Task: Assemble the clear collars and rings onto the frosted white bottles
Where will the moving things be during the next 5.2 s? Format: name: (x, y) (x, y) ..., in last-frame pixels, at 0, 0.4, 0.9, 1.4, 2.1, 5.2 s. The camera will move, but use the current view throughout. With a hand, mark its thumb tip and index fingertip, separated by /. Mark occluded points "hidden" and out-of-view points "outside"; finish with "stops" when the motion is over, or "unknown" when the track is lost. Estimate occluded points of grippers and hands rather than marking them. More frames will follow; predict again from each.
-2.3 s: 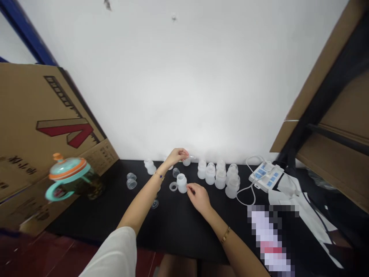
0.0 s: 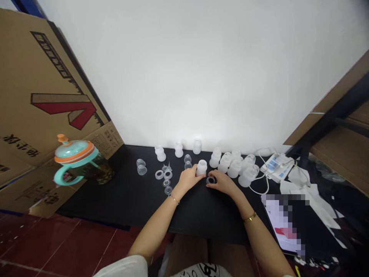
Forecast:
clear dome cap: (141, 163) (141, 163) (141, 163) (141, 163) (156, 164) (175, 163)
left hand: (204, 176)/(198, 171) (196, 163)/(194, 158) (172, 162)/(166, 164) (169, 159)/(167, 163) (153, 159)/(154, 161) (164, 211)/(169, 204)
right hand: (208, 185)/(209, 178) (207, 184)/(209, 178) (208, 185)/(208, 177) (211, 186)/(209, 177) (210, 185)/(208, 178) (225, 230)/(221, 222)

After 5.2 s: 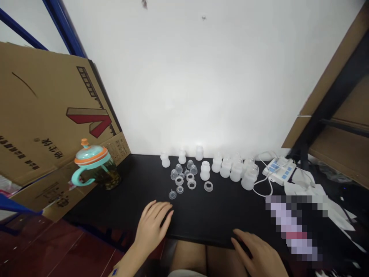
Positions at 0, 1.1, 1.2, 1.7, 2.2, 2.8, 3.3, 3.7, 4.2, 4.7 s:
translucent screw collar ring: (208, 186) (201, 184) (202, 183) (213, 173) (210, 172) (205, 178) (209, 175) (207, 175) (205, 176) (204, 177)
clear silicone nipple: hidden (195, 170) (200, 174) (196, 175) (196, 175) (199, 177) (200, 177) (202, 181) stops
left hand: (168, 212)/(174, 205) (191, 171)/(195, 171) (196, 175)/(198, 176) (193, 169)/(193, 174) (200, 177)/(195, 173) (202, 178)/(200, 173) (203, 178)/(202, 175) (207, 182)/(207, 180) (203, 179)/(204, 177) (199, 174)/(203, 175)
right hand: (231, 234)/(226, 226) (203, 188)/(202, 188) (202, 187)/(201, 185) (217, 172)/(212, 172) (213, 174)/(210, 171) (205, 184)/(205, 174) (209, 182)/(211, 172) (207, 183)/(209, 172) (205, 183)/(206, 173) (204, 183)/(206, 173)

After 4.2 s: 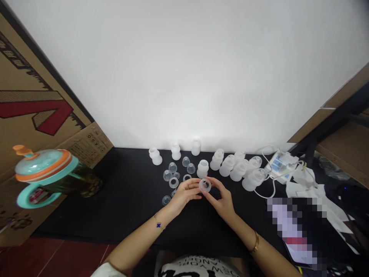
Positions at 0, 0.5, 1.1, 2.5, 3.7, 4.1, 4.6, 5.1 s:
left hand: (202, 188)/(203, 181) (197, 181)/(202, 179) (201, 188)/(202, 179) (205, 197)/(204, 182) (206, 195)/(205, 186) (203, 187)/(203, 187) (202, 191)/(202, 190) (201, 192)/(203, 186)
right hand: (205, 191)/(206, 178) (204, 192)/(205, 178) (203, 192)/(204, 180) (206, 189)/(203, 186) (208, 186)/(204, 187) (209, 181)/(204, 183) (202, 193)/(200, 184) (204, 192)/(201, 183)

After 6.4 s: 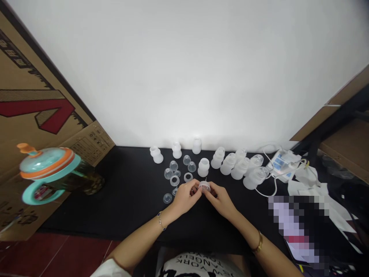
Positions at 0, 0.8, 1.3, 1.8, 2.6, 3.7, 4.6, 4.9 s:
left hand: (202, 188)/(203, 190) (202, 189)/(202, 189) (201, 190)/(200, 190) (202, 190)/(197, 195) stops

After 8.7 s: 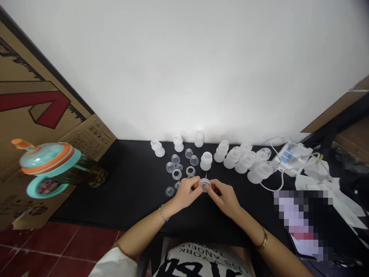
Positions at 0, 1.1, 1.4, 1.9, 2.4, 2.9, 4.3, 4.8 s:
left hand: (203, 185)/(195, 191) (204, 183)/(202, 185) (205, 184)/(205, 185) (204, 185)/(199, 190) stops
right hand: (207, 186)/(207, 189) (207, 185)/(210, 190) (207, 184)/(213, 192) stops

